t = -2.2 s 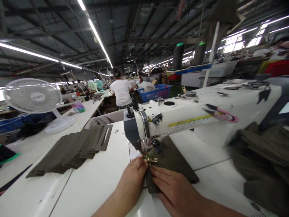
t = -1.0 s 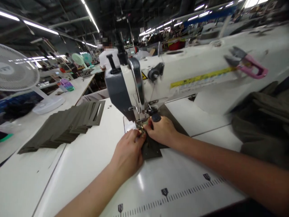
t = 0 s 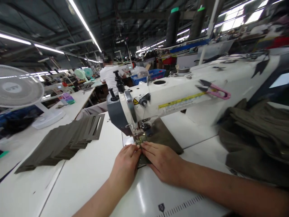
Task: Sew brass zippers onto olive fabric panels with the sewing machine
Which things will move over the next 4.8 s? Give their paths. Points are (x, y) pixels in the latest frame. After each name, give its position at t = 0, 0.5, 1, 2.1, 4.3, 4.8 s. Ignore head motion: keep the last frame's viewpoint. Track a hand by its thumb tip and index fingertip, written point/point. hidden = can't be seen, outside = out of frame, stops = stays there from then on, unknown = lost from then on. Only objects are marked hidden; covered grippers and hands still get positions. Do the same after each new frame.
olive fabric panel with brass zipper: (159, 139) (158, 135) (156, 135) (155, 131) (168, 163) (166, 150)
left hand: (138, 156)/(144, 152) (135, 157)/(140, 153) (137, 154)/(141, 152) (136, 147)/(139, 148) (153, 177)/(155, 178) (181, 173)/(182, 158)
right hand: (147, 163)/(140, 151) (148, 153)/(141, 153) (146, 153)/(141, 149) (144, 145)/(140, 144) unknown

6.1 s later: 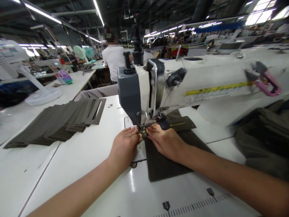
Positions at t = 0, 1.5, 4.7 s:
right hand: (150, 136)/(147, 137) (148, 135)/(145, 130) unknown

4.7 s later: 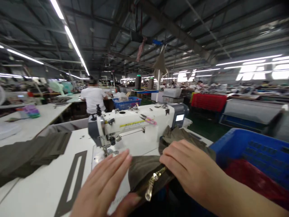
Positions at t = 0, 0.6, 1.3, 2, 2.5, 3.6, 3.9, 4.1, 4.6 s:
olive fabric panel with brass zipper: (149, 174) (119, 181) (118, 168) (130, 186) (132, 181) (130, 176) (129, 179) (131, 178) (129, 182)
slotted olive fabric strip: (73, 180) (73, 180) (73, 180) (73, 180) (73, 180) (71, 179) (72, 211) (72, 207) (97, 194)
left hand: (125, 194)/(126, 167) (114, 179)/(108, 201) (99, 164)/(94, 184) (109, 214)/(114, 165) (117, 211)/(114, 165) outside/(78, 182) outside/(81, 211) outside/(83, 195) (89, 189)/(99, 173)
right hand: (169, 162)/(161, 164) (130, 163)/(129, 162) (134, 178)/(140, 171) (132, 153)/(134, 152) (136, 153)/(137, 142) (113, 178)/(108, 168) (118, 167)/(112, 162) (118, 170)/(113, 165) (114, 182)/(106, 172)

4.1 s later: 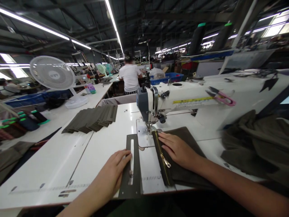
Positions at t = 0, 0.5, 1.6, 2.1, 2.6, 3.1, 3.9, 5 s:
olive fabric panel with brass zipper: (181, 158) (180, 161) (176, 151) (176, 149) (177, 154) (176, 149) (177, 153) (173, 140)
slotted olive fabric strip: (131, 164) (152, 163) (157, 148) (153, 143) (161, 151) (157, 147) (159, 154) (155, 139)
left hand: (124, 168)/(136, 156) (141, 153)/(148, 143) (147, 152)/(154, 142) (144, 150)/(152, 139) (147, 148)/(155, 143) (147, 151)/(153, 141) (150, 150)/(155, 145) (150, 139)/(155, 135)
right hand: (164, 145)/(157, 139) (161, 155)/(152, 143) (154, 146)/(149, 134) (153, 145)/(150, 134) (162, 152)/(153, 140) (155, 147)/(150, 134) (163, 155)/(152, 140) (161, 144)/(151, 131)

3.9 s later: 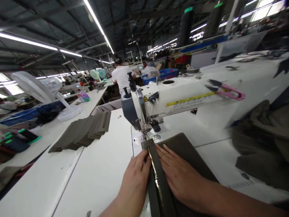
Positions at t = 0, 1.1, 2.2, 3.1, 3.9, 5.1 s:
olive fabric panel with brass zipper: (181, 169) (173, 150) (175, 154) (175, 155) (176, 152) (168, 138)
slotted olive fabric strip: (156, 178) (155, 160) (156, 162) (154, 155) (155, 152) (151, 144)
left hand: (148, 167)/(153, 159) (147, 152)/(152, 145) (147, 146)/(152, 145) (146, 152)/(151, 145) (150, 156)/(152, 151) (140, 144)/(141, 150)
right hand: (164, 172)/(148, 154) (160, 155)/(147, 141) (157, 151)/(147, 140) (161, 188)/(153, 183) (158, 182)/(153, 181) (151, 140)/(151, 141)

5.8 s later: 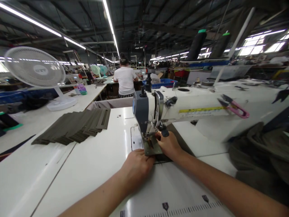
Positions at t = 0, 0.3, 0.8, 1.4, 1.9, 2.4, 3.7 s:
olive fabric panel with brass zipper: (169, 143) (172, 144) (172, 143) (174, 142) (174, 140) (172, 136) (170, 134)
left hand: (154, 159)/(153, 163) (152, 160)/(154, 162) (151, 175)/(151, 170) (151, 163)/(156, 158) (152, 158)/(156, 156) (150, 150)/(153, 148) (146, 144)/(147, 145)
right hand: (155, 137)/(155, 141) (156, 136)/(156, 137) (160, 154)/(156, 154) (159, 161)/(152, 162) (160, 158)/(155, 161) (158, 149)/(154, 155) (153, 141)/(148, 143)

